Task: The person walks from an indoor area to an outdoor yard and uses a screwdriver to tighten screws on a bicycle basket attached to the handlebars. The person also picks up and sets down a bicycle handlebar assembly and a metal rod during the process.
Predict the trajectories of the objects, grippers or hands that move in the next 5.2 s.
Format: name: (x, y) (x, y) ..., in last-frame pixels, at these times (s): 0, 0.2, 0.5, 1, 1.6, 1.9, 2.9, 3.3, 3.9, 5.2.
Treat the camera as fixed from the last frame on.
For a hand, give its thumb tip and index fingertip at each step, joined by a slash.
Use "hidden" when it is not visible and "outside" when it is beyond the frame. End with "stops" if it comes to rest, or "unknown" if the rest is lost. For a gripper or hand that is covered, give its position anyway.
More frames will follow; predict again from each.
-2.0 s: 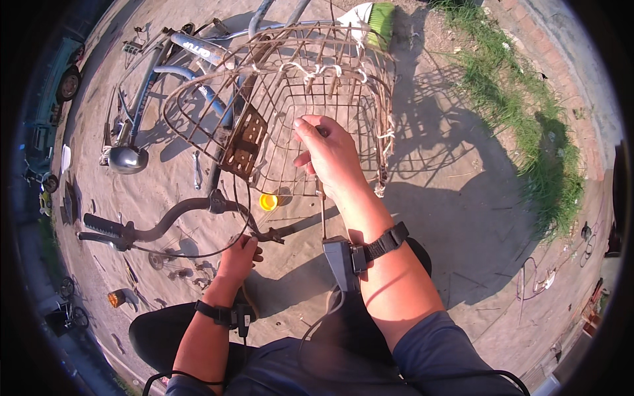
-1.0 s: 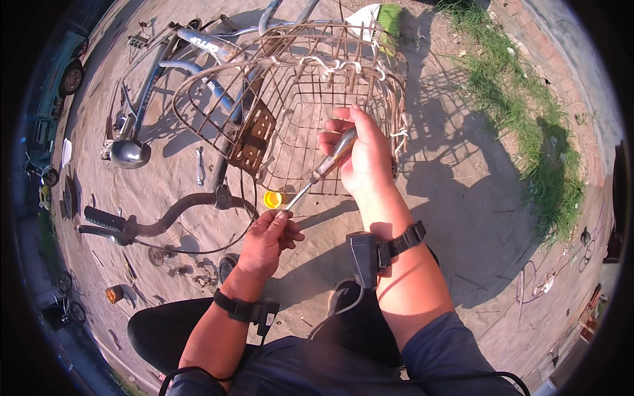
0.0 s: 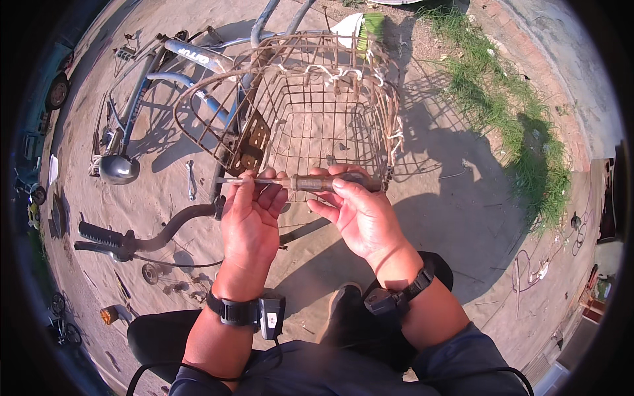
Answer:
screwdriver with brown handle: (300, 182) (316, 173) (354, 174) (464, 153) (462, 160) (435, 156) (439, 160) (488, 184) (324, 165) (321, 164)
left hand: (245, 177)/(253, 173) (265, 169)/(274, 165) (288, 168)/(302, 162) (300, 191)/(315, 187) (299, 197)/(310, 194) (299, 198)/(310, 195) (309, 200)/(317, 198) (316, 197)/(330, 191) (270, 152)/(286, 144) (271, 152)/(284, 146)
right hand: (342, 182)/(333, 170) (365, 170)/(355, 162) (408, 173)/(394, 162) (503, 159)/(495, 154) (501, 160)/(494, 156) (488, 153)/(477, 151) (508, 166)/(491, 158) (561, 212)/(546, 193) (399, 169)/(387, 160) (396, 166)/(380, 162)

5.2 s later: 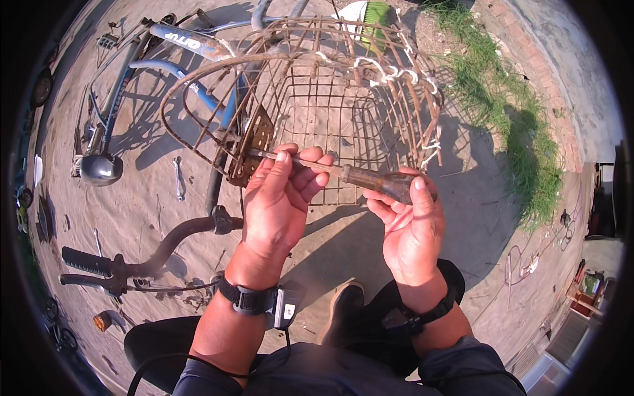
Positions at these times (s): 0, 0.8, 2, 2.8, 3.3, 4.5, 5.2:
screwdriver with brown handle: (341, 171) (330, 178) (338, 178) (341, 169) (342, 167) (379, 164) (372, 167)
left hand: (281, 155)/(296, 149) (242, 301)/(245, 302) (215, 196)/(227, 195) (238, 175)/(238, 188) (239, 176)/(241, 185) (248, 173)/(254, 176) (246, 172)/(252, 175)
right hand: (425, 179)/(404, 170) (392, 180)/(382, 179) (386, 196)/(389, 186) (375, 197)/(378, 179) (369, 192)/(367, 163) (398, 188)/(399, 171) (387, 188)/(394, 174)

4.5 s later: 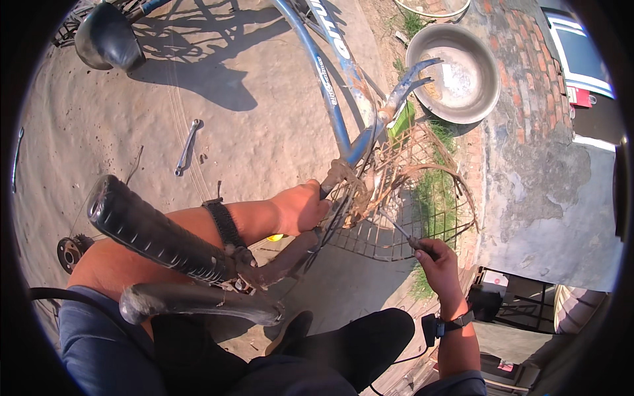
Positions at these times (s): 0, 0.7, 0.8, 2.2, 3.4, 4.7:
small silver wrench: (188, 148) (188, 148) (188, 148) (193, 148) (339, 201) (334, 222)
left hand: (327, 202)/(309, 200) (327, 201)/(309, 199) (327, 201)/(309, 199) (184, 170)/(176, 165) (330, 204)/(340, 193) (354, 198)/(354, 198)

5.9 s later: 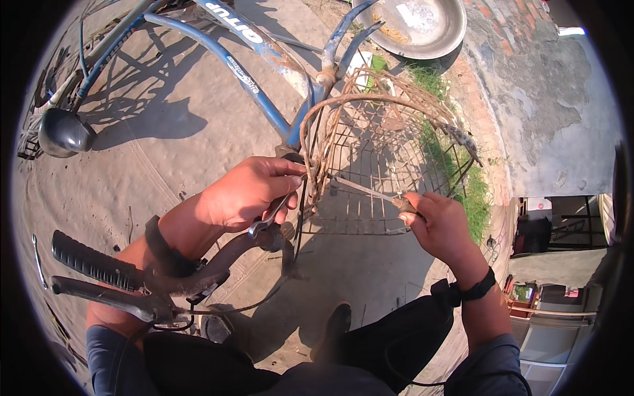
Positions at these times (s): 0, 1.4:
small silver wrench: (272, 213) (252, 199)
left hand: (297, 182)/(306, 179) (275, 174)/(287, 169)

